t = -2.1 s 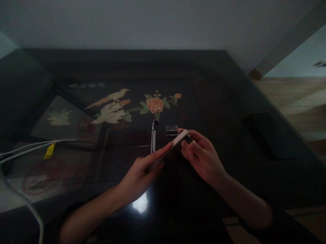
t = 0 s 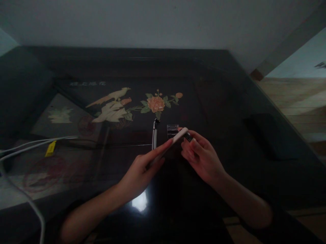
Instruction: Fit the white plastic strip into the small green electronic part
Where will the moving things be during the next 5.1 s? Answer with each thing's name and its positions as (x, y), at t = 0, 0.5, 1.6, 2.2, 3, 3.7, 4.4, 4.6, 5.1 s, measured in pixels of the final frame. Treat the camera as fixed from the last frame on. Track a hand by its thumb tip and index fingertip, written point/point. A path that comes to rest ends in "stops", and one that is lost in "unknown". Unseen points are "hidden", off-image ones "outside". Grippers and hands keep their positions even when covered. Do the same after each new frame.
white toothbrush: (168, 148) (168, 147) (165, 145) (173, 154) (166, 145) (172, 153) (168, 148) (170, 149) (170, 150)
left hand: (163, 160)/(170, 140) (164, 162)/(171, 141) (163, 157)/(167, 137) (166, 168)/(177, 146) (162, 157)/(167, 137) (165, 164)/(173, 145) (163, 161)/(171, 140) (165, 163)/(172, 142) (164, 162)/(172, 143)

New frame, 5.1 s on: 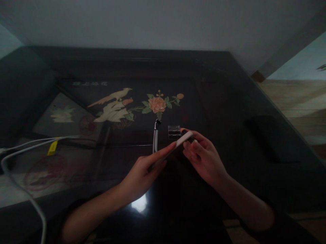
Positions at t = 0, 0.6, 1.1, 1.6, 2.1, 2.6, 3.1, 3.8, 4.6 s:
green and black razor cartridge: (191, 140) (191, 138) (187, 134) (189, 138) (187, 134) (191, 139) (190, 139) (189, 138) (187, 134)

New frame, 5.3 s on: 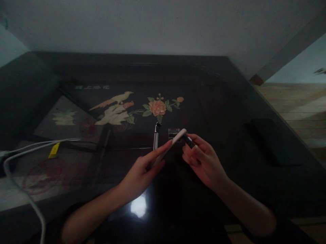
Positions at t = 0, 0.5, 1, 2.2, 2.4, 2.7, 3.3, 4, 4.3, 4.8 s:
white toothbrush: (168, 149) (163, 143) (135, 129) (139, 143) (139, 144) stops
green and black razor cartridge: (189, 142) (191, 136) (190, 135) (184, 138) (183, 139) (181, 141) (167, 160) (165, 161) (165, 160) (178, 128)
left hand: (164, 162)/(170, 143) (164, 157)/(162, 136) (142, 131)/(144, 139) (142, 138)/(142, 133) (143, 139)/(143, 136) (143, 139)/(143, 136) (163, 162)/(166, 161) (166, 161)/(165, 159) (164, 160)/(164, 154) (158, 153)/(165, 154)
right hand: (191, 145)/(184, 138) (196, 137)/(184, 134) (194, 136)/(183, 134) (188, 140)/(180, 140) (186, 141)/(178, 139) (182, 143)/(175, 140) (160, 167)/(161, 158) (165, 160)/(168, 162) (165, 160)/(170, 161) (180, 128)/(180, 131)

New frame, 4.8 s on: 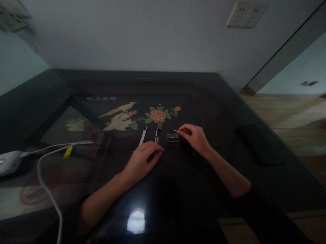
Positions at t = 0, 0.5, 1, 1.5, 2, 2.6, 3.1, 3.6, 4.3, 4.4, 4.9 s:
left hand: (159, 152)/(164, 152) (161, 154)/(166, 155) (162, 155)/(166, 156) (163, 154)/(167, 155) (171, 136)/(173, 137) stops
right hand: (177, 132)/(178, 134) (176, 134)/(177, 136) (175, 134)/(175, 134) (173, 142)/(171, 131) (174, 145)/(173, 132) (174, 146)/(175, 135) stops

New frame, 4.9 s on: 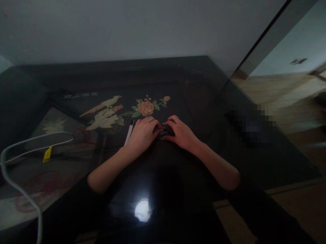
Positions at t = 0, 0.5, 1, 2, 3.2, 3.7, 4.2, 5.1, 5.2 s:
green and black razor cartridge: (163, 133) (159, 131) (154, 140) (141, 133) (124, 129) (129, 134) (140, 145) stops
silver and black razor handle: (143, 134) (143, 134) (143, 134) (143, 134) (139, 137) (153, 139) (158, 138) (151, 144) (151, 144)
left hand: (159, 130)/(160, 129) (160, 130)/(158, 131) (157, 141)/(154, 143) (137, 134)/(146, 133) (125, 133)/(125, 128) (129, 138)/(130, 131) (142, 150)/(142, 138) (143, 153)/(140, 138) (143, 153)/(140, 138)
right hand: (162, 138)/(163, 125) (162, 135)/(160, 121) (156, 141)/(154, 139) (153, 138)/(153, 139) (136, 134)/(142, 134) (147, 138)/(154, 141) (153, 144)/(154, 142) (153, 146)/(149, 147) (154, 146)/(149, 147)

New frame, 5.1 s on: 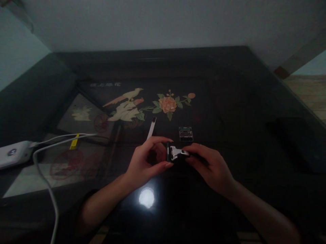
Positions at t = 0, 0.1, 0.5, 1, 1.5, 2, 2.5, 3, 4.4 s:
left hand: (175, 164)/(170, 143) (175, 164)/(170, 143) (176, 165)/(171, 144) (176, 166)/(172, 144) stops

